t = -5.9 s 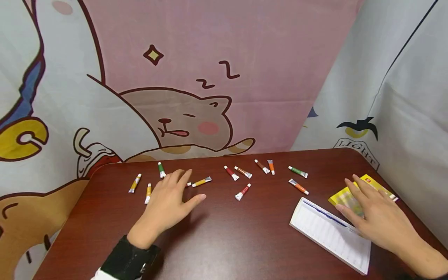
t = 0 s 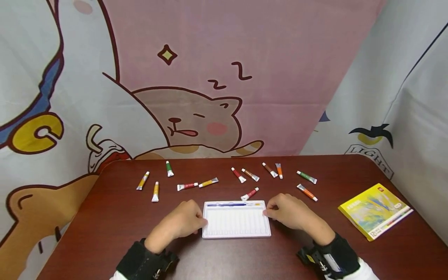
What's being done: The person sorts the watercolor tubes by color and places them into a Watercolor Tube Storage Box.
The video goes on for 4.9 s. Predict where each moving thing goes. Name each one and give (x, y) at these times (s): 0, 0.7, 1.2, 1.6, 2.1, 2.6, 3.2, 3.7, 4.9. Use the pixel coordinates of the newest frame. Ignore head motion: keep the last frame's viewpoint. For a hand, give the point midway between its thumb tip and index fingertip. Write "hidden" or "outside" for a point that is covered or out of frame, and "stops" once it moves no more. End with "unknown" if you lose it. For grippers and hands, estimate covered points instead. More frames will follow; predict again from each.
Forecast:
yellow watercolor tube: (155, 191) (155, 191) (156, 191) (156, 190) (160, 199) (161, 200) (164, 203) (178, 203) (206, 219)
left hand: (201, 229) (195, 215) (159, 193) (155, 196) (154, 198) (155, 202) (163, 208) (176, 207) (202, 221)

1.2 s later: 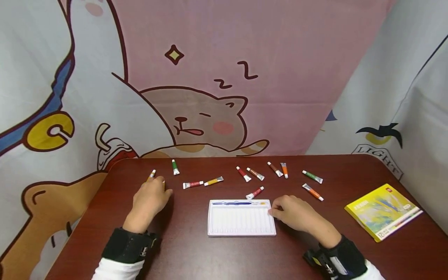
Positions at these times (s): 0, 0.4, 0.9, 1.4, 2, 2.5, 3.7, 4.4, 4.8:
yellow watercolor tube: (163, 189) (163, 188) (167, 197) (167, 197) (170, 201) (184, 201) (211, 217) (215, 221) (214, 221)
left hand: (166, 191) (161, 194) (160, 196) (162, 200) (169, 205) (182, 204) (208, 219) (214, 224) (211, 225)

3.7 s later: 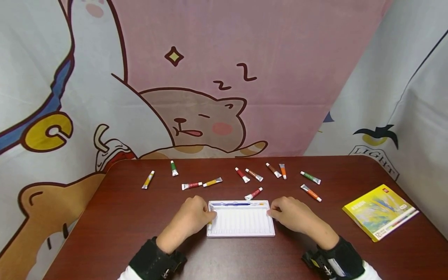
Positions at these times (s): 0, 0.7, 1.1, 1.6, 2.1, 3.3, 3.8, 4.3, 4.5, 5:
left hand: (207, 220) (213, 224) (210, 226) (210, 227) (209, 227) (209, 228) (198, 204) (150, 167) (145, 172) (145, 185)

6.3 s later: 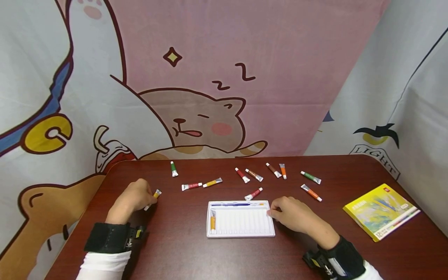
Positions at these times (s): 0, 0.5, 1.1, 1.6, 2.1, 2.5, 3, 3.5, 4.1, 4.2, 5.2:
yellow watercolor tube: (153, 200) (173, 195) (202, 205) (215, 217) (217, 221) stops
left hand: (149, 203) (168, 199) (198, 210) (209, 222) (214, 225) (214, 230) (215, 230) (214, 230) (214, 229) (213, 229) (216, 189)

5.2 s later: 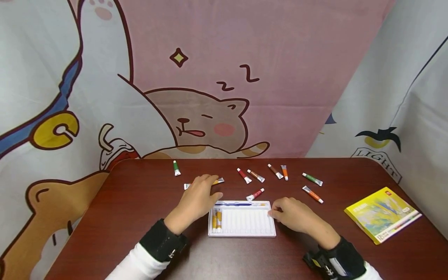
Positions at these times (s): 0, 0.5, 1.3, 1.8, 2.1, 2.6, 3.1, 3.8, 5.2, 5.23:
yellow watercolor tube: (216, 182) (217, 182) (220, 183) (219, 193) (221, 206) (224, 220) stops
left hand: (218, 188) (217, 178) (217, 187) (215, 196) (217, 210) (219, 224) (221, 225) stops

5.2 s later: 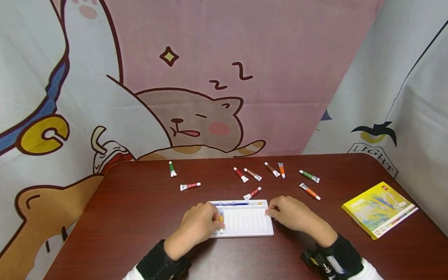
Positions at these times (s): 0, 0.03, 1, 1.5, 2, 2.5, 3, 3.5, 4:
red watercolor tube: (190, 186) (190, 186) (190, 186) (190, 186) (190, 186) (192, 186) (192, 186) (197, 190) (199, 191)
left hand: (218, 229) (218, 229) (218, 230) (218, 229) (218, 221) (198, 189) (190, 189) (192, 196) (194, 196)

